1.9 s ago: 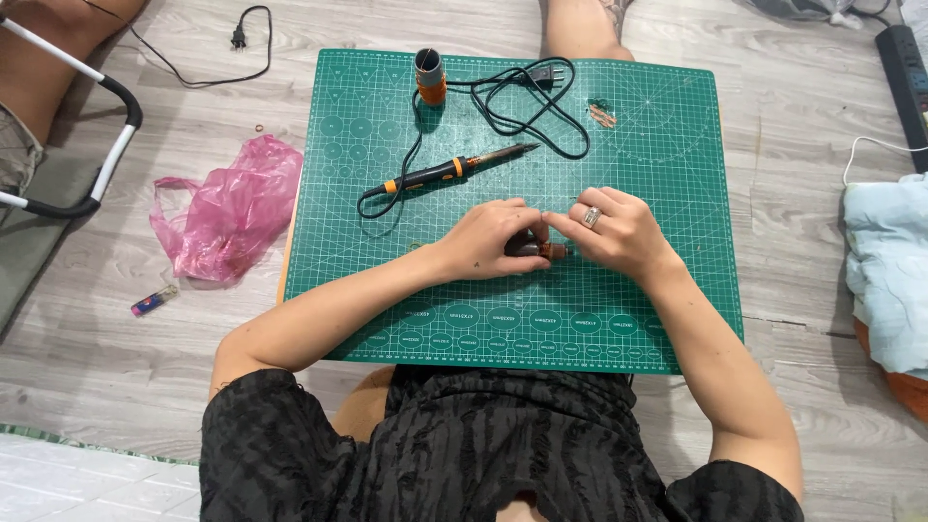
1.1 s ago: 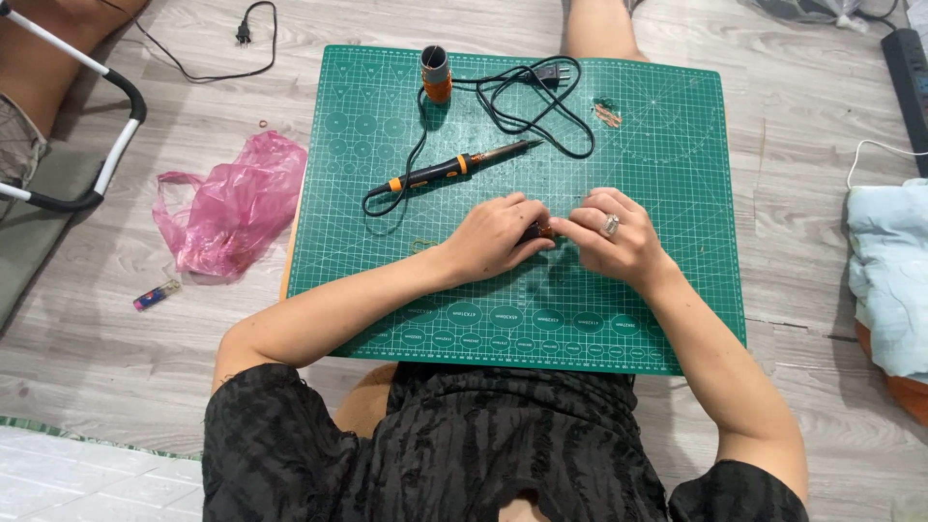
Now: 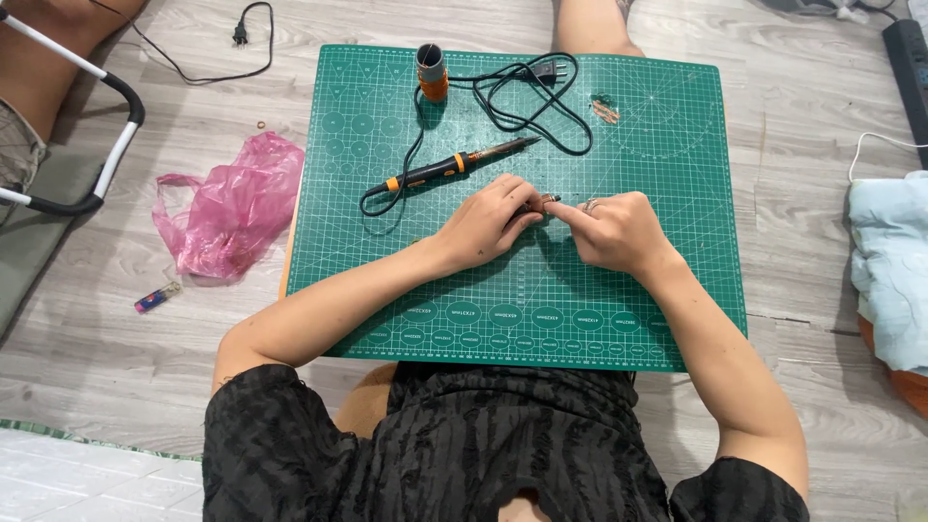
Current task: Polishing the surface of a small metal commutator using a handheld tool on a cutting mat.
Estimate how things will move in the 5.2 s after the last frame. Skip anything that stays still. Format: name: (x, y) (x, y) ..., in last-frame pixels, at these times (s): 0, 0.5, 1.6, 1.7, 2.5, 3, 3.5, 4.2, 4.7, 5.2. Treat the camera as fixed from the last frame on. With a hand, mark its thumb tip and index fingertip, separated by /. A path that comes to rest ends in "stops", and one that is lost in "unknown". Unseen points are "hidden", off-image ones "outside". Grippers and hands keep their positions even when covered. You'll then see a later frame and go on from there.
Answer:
small motor armature with copper commutator: (531, 207) (532, 222) (540, 214) (542, 224) (543, 233) (535, 225) (531, 218) (528, 194) (528, 193) (525, 201)
left hand: (541, 214)/(533, 210) (541, 231)/(536, 215) (545, 221)/(557, 199) (549, 231)/(561, 211) (545, 243)/(563, 185) (549, 233)/(551, 211) (544, 224)/(541, 213) (538, 202)/(531, 190) (540, 199)/(532, 188) (534, 204)/(530, 190)
right hand: (582, 207)/(550, 205) (584, 206)/(553, 208) (584, 214)/(552, 217) (579, 213)/(551, 218) (569, 203)/(569, 205) (562, 210)/(557, 215) (555, 215)/(553, 217) (556, 209)/(540, 201) (561, 205)/(558, 210) (557, 212)/(555, 216)

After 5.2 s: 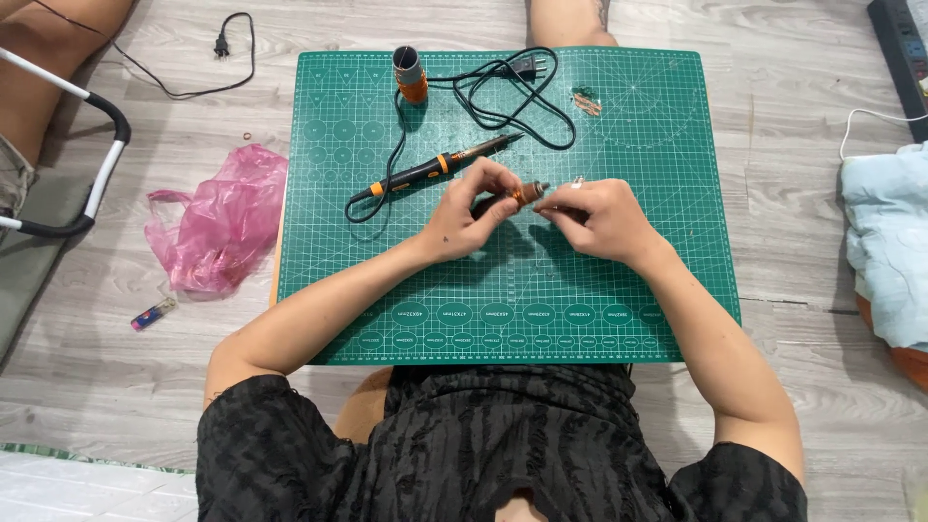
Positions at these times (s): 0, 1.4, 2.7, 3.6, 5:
small motor armature with copper commutator: (512, 199) (524, 236) (521, 207) (526, 234) (526, 235)
left hand: (521, 201)/(517, 187) (539, 255)/(537, 223) (533, 218)/(525, 206) (539, 251)/(534, 221) (536, 251)/(530, 226)
right hand: (546, 208)/(544, 212) (552, 201)/(564, 204) (547, 202)/(558, 208) (550, 200)/(560, 203) (548, 198)/(563, 203)

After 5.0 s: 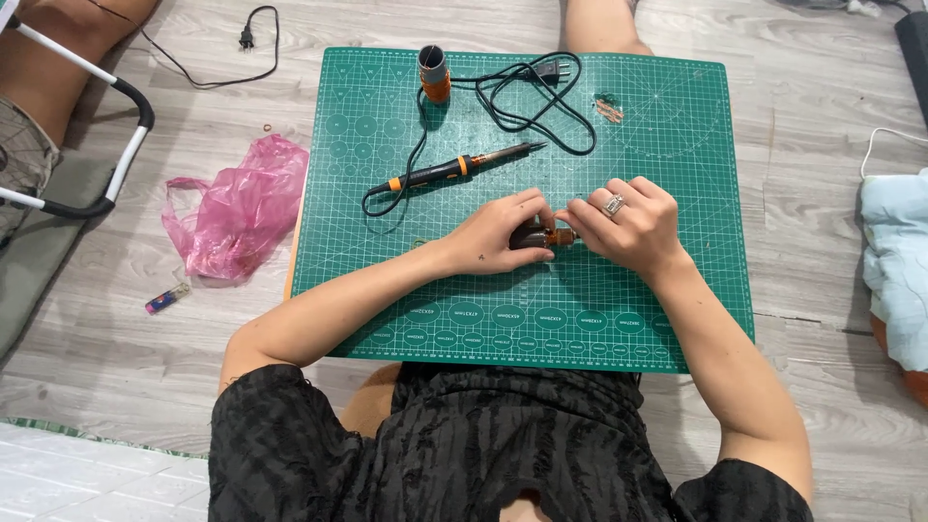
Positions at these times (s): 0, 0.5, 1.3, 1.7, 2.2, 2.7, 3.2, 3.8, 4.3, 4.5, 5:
small motor armature with copper commutator: (542, 238) (536, 223) (537, 221) (541, 238) (542, 239) (538, 240) (533, 226) (527, 200) (533, 211) (535, 221) (541, 230)
left hand: (551, 255)/(546, 229) (551, 231)/(543, 224) (545, 226)/(552, 223) (549, 253)/(552, 234) (550, 257)/(551, 213) (549, 256)/(552, 221) (549, 237)/(543, 220) (543, 206)/(533, 192) (548, 218)/(540, 202) (551, 231)/(549, 211) (551, 241)/(553, 221)
right hand: (566, 202)/(581, 208) (565, 206)/(569, 211) (567, 215)/(570, 224) (562, 210)/(569, 215) (566, 200)/(578, 213) (568, 210)/(570, 221) (561, 206)/(569, 214) (569, 202)/(562, 203) stops

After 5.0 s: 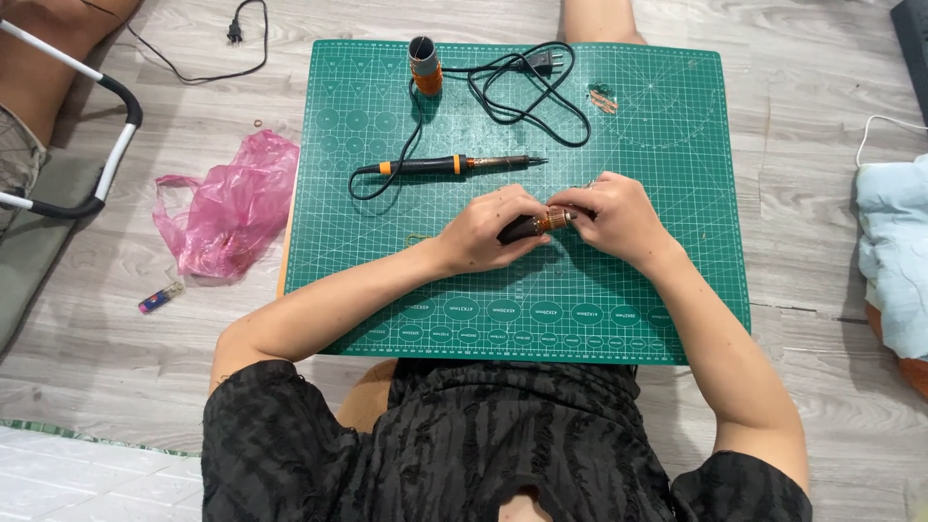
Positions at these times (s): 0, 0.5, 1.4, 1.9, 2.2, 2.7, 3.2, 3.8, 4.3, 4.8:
small motor armature with copper commutator: (536, 225) (538, 226) (540, 234) (538, 232) (534, 224) (527, 202) (543, 231) (536, 228) (540, 259) (541, 242)
left hand: (547, 235)/(549, 216) (546, 236)/(551, 221) (547, 250)/(547, 207) (547, 247)/(552, 218) (546, 235)/(544, 217) (541, 213)/(531, 203) (550, 242)/(549, 232) (540, 237)/(545, 216) (551, 269)/(547, 246) (550, 262)/(547, 228)
right hand: (569, 207)/(555, 203) (560, 203)/(554, 203) (551, 204)/(575, 204) (566, 208)/(574, 212) (559, 206)/(572, 212) (560, 206)/(557, 218) (565, 204)/(560, 210) (556, 215)/(559, 223) (548, 225)/(570, 218) (553, 209)/(568, 209)

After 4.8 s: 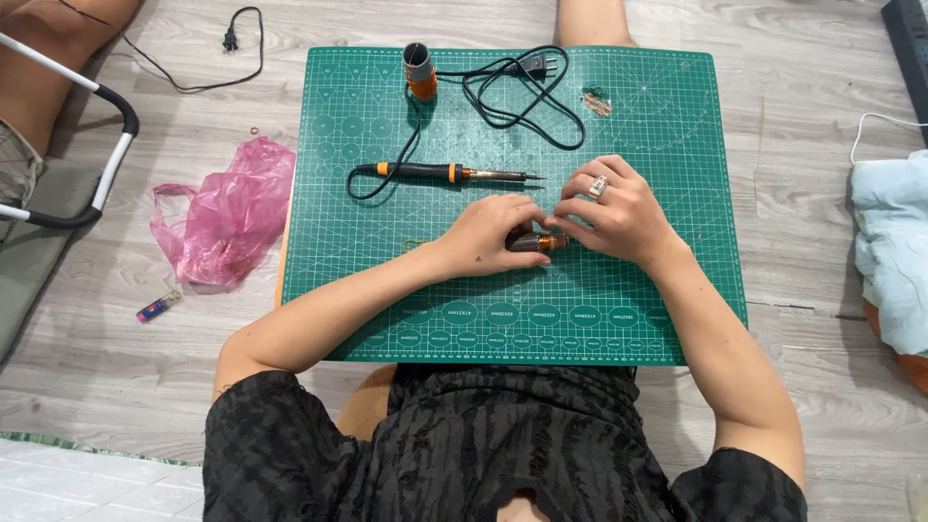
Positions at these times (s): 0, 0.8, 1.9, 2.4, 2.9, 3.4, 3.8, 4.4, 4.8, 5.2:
black and orange soldering iron: (447, 173) (447, 173) (447, 173) (447, 173) (462, 172) (467, 178) (469, 182) (461, 173) (456, 185) (456, 186)
right hand: (547, 209)/(563, 209) (561, 173)/(554, 178) (567, 180)/(572, 183) (579, 168)/(585, 171) (550, 173)/(544, 161) (552, 184)/(551, 187) (562, 182)/(556, 178) (576, 169)/(575, 162) (570, 177)/(574, 173) (570, 192)/(553, 196)

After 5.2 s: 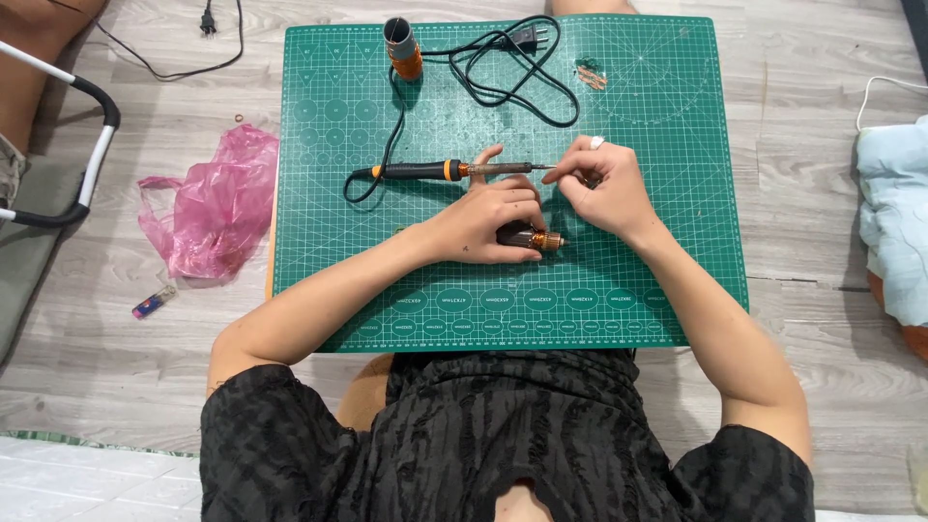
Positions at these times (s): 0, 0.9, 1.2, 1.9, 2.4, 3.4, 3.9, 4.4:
right hand: (565, 173)/(548, 178) (591, 177)/(576, 196) (598, 148)/(593, 147) (537, 208)/(531, 132) (527, 178)/(522, 174) (564, 175)/(560, 178) (571, 160)/(566, 163) (576, 147)/(572, 150)

